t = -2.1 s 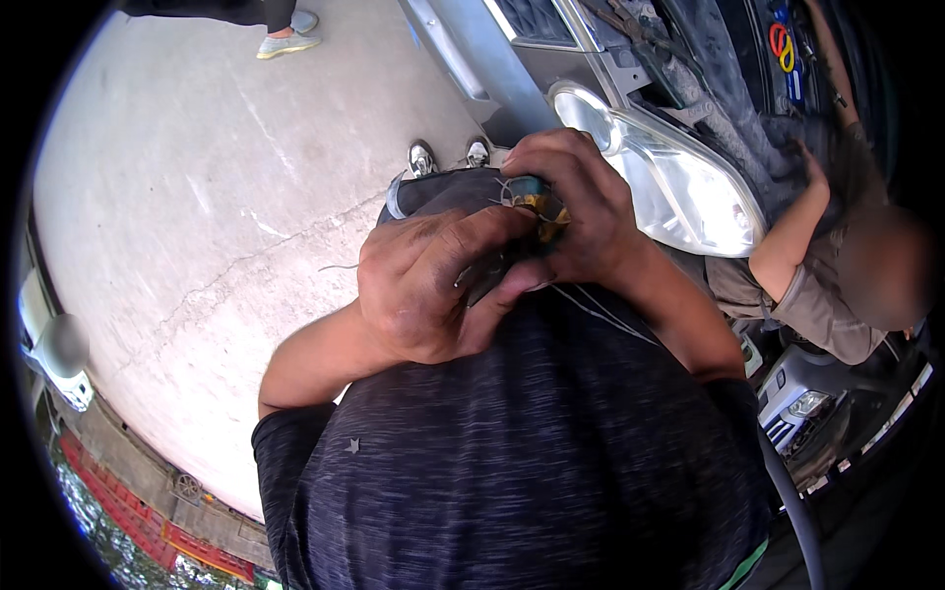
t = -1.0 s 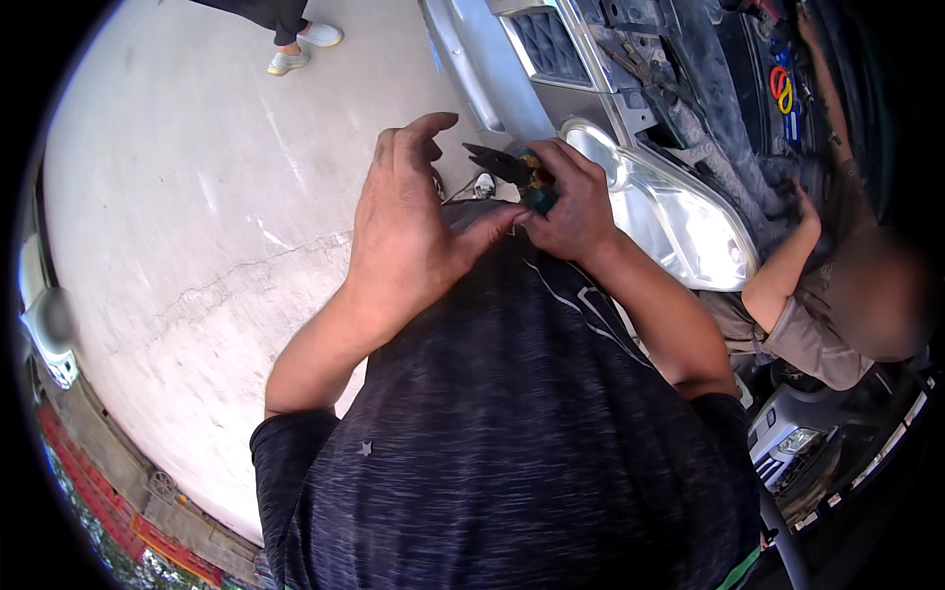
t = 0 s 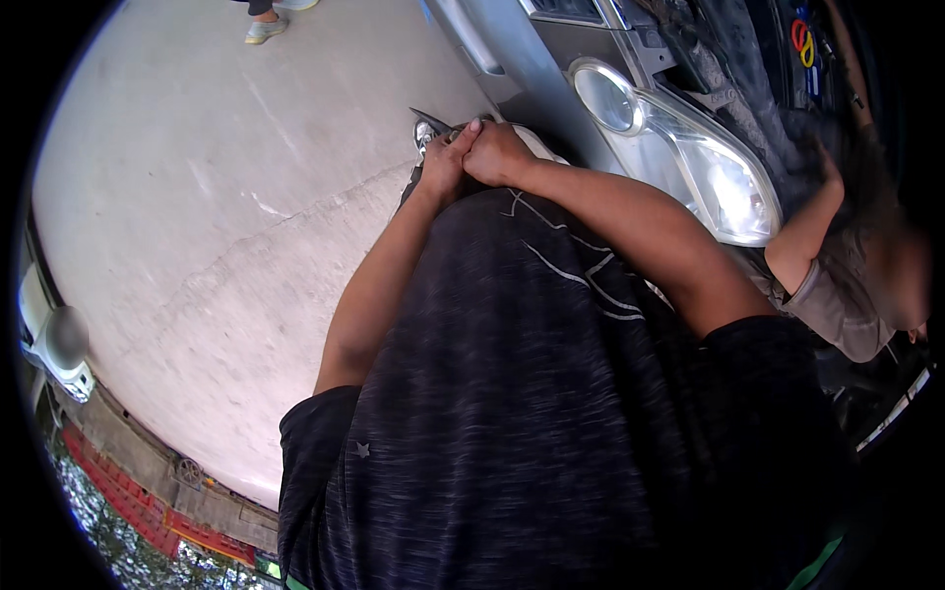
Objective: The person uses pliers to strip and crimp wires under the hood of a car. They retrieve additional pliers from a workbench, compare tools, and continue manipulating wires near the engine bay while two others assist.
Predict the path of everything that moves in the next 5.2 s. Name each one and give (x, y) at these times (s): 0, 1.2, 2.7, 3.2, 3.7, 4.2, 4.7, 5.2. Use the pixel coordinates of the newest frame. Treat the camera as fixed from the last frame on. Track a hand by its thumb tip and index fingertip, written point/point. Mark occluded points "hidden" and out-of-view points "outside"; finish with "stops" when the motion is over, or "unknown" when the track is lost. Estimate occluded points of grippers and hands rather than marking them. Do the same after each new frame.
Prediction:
needle-nose pliers with green and yellow handles: (452, 133) (498, 178) (518, 180) (516, 208) (530, 221) (529, 217) stops
long thin metal wire: hidden (402, 225) (440, 231) (436, 262) (434, 276) (433, 278) (435, 285) (439, 270)
left hand: (476, 122)/(484, 132) (435, 214)/(451, 182) (423, 237)/(471, 294) (453, 268)/(471, 278) (454, 281)/(476, 296) (453, 286)/(477, 298) (440, 288)/(451, 323) (449, 270)/(475, 286)
right hand: (467, 151)/(469, 148) (522, 176)/(506, 124) (546, 206)/(507, 126) (554, 219)/(506, 151) (566, 213)/(515, 149) (573, 194)/(522, 148) (547, 193)/(511, 151) (547, 204)/(524, 156)

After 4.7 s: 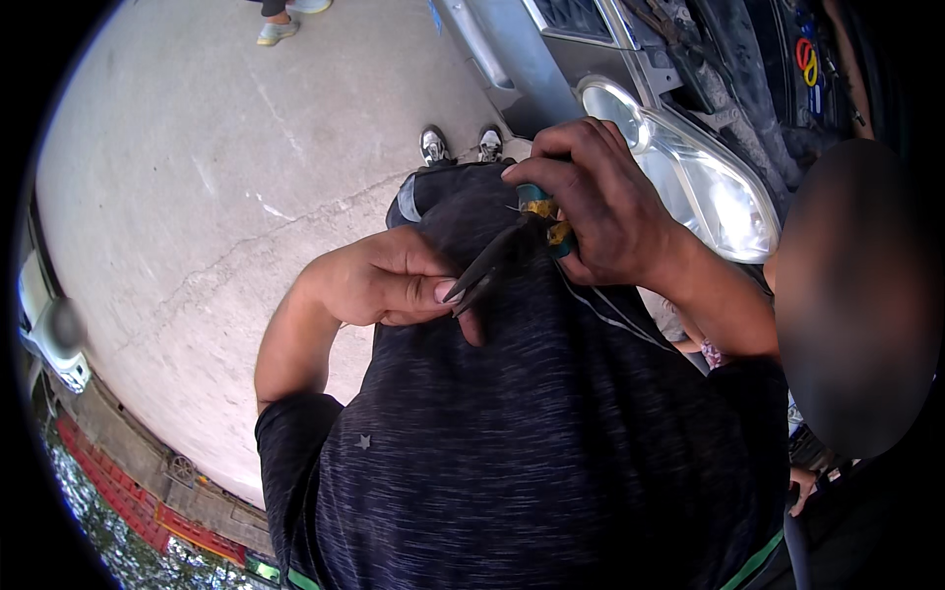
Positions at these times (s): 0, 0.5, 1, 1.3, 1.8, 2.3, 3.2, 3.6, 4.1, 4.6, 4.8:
needle-nose pliers with green and yellow handles: (529, 232) (534, 228) (526, 226) (506, 230) (490, 203) (509, 208) (544, 244) (539, 244) (521, 226) (448, 126) (452, 130)
long thin metal wire: (447, 298) (451, 283) (452, 264) hidden hidden hidden hidden hidden hidden hidden hidden
short bent metal wire piece: (514, 205) (521, 199) (518, 193) hidden hidden hidden (534, 192) (527, 209) hidden hidden hidden
left hand: (452, 301)/(460, 334) (462, 284)/(484, 299) (472, 268)/(473, 260) (455, 255)/(453, 259) (439, 211)/(441, 223) (445, 214)/(454, 211) (520, 283)/(526, 221) (514, 283)/(516, 223) (515, 253)/(501, 194) (470, 122)/(463, 127) (474, 113)/(487, 119)
right hand: (555, 211)/(524, 172) (555, 222)/(535, 176) (554, 227)/(531, 176) (539, 248)/(522, 190) (524, 244)/(515, 182) (535, 234)/(533, 184) (559, 233)/(558, 184) (557, 233)/(545, 185) (541, 224)/(526, 170) (455, 146)/(459, 133) (459, 146)/(459, 138)

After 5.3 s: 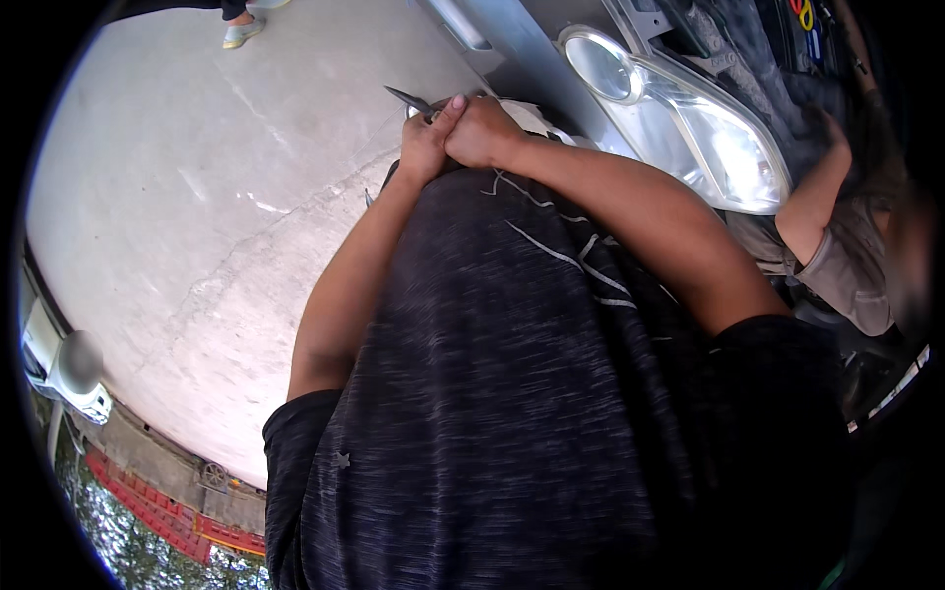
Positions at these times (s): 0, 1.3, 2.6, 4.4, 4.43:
needle-nose pliers with green and yellow handles: (433, 112) (437, 98) (528, 98) (468, 135) (469, 135)
long thin metal wire: hidden (295, 121) (397, 197) (377, 186) (377, 186)
short bent metal wire piece: hidden hidden (462, 171) (455, 107) (455, 107)
left hand: (458, 99)/(462, 110) (336, 145)/(319, 110) (379, 188)/(426, 245) (395, 191)/(402, 162) (396, 192)/(402, 164)
right hand: (446, 132)/(447, 126) (464, 116)/(454, 68) (471, 193)/(466, 146) (502, 152)/(466, 76) (503, 153)/(464, 77)

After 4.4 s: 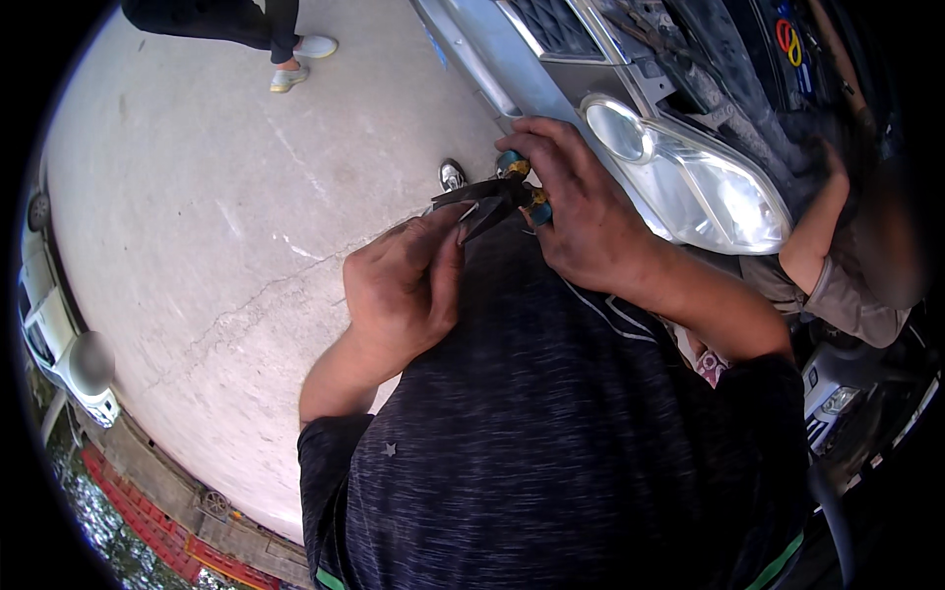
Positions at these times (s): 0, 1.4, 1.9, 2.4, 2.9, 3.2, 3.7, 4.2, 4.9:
needle-nose pliers with green and yellow handles: (511, 192) (507, 215) (506, 217) (507, 213) (507, 224) (503, 229) (511, 222) (527, 220) (513, 210)
long thin metal wire: (440, 227) (404, 267) (397, 270) (400, 267) (405, 273) hidden hidden hidden (437, 239)
left hand: (455, 234)/(461, 211) (437, 249)/(447, 236) (437, 246)/(445, 230) (438, 244)/(449, 227) (453, 256)/(456, 221) (492, 276)/(473, 216) (495, 264)/(483, 213) (465, 264)/(463, 260) (455, 237)/(446, 234)
right hand: (538, 207)/(509, 144) (532, 219)/(520, 164) (534, 209)/(515, 169) (523, 215)/(512, 167) (524, 227)/(513, 178) (525, 229)/(503, 181) (531, 216)/(500, 171) (546, 205)/(513, 173) (533, 211)/(516, 169)

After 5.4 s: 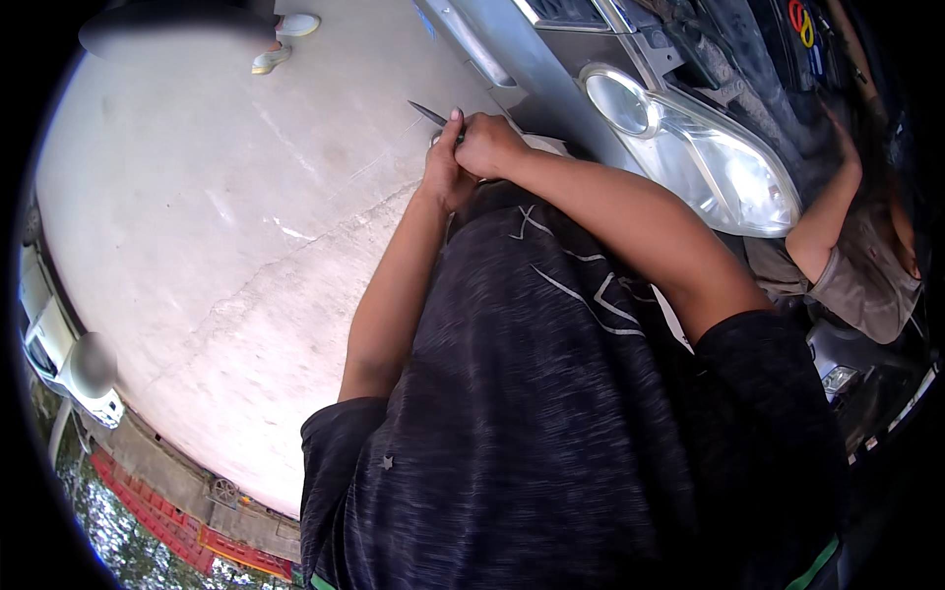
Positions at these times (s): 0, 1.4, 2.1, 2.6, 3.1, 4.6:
needle-nose pliers with green and yellow handles: (459, 133) (482, 190) (466, 162) (445, 129) (481, 121) hidden
long thin metal wire: hidden (447, 201) (432, 172) (382, 176) (421, 141) (411, 106)
left hand: (457, 116)/(488, 127) (504, 181)/(518, 198) (494, 164)/(490, 178) (401, 185)/(396, 145) (431, 148)/(436, 138) (445, 23)/(472, 75)
right hand: (461, 147)/(469, 143) (500, 210)/(508, 211) (486, 186)/(488, 180) (503, 149)/(475, 92) (473, 181)/(475, 128) (619, 20)/outside

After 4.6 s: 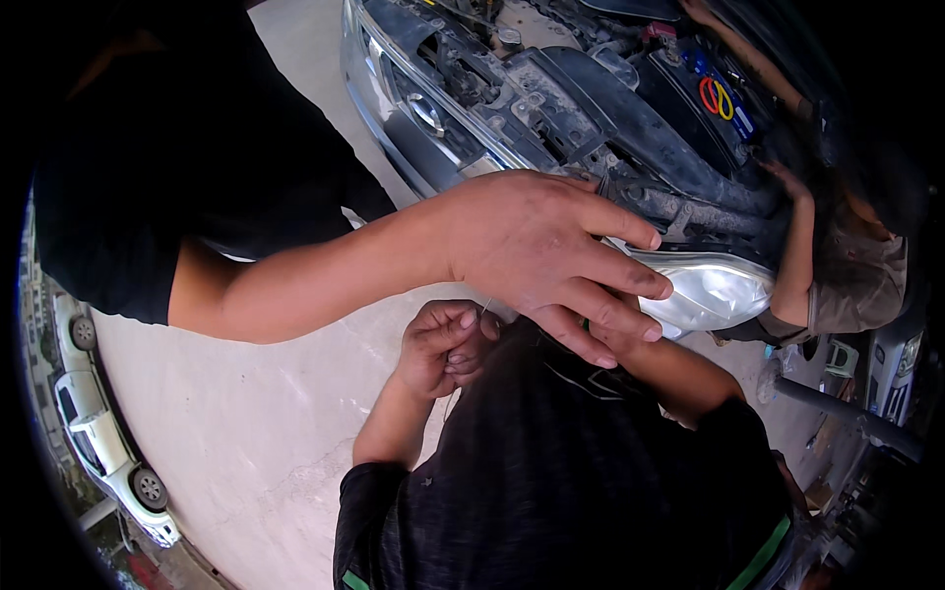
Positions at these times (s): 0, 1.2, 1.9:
long thin metal wire: (464, 361) (449, 299) hidden
left hand: (468, 313)/(489, 337) (442, 233)/(460, 244) (518, 301)/(524, 317)
right hand: (547, 288)/(536, 263) (568, 283)/(558, 283) (541, 302)/(542, 304)

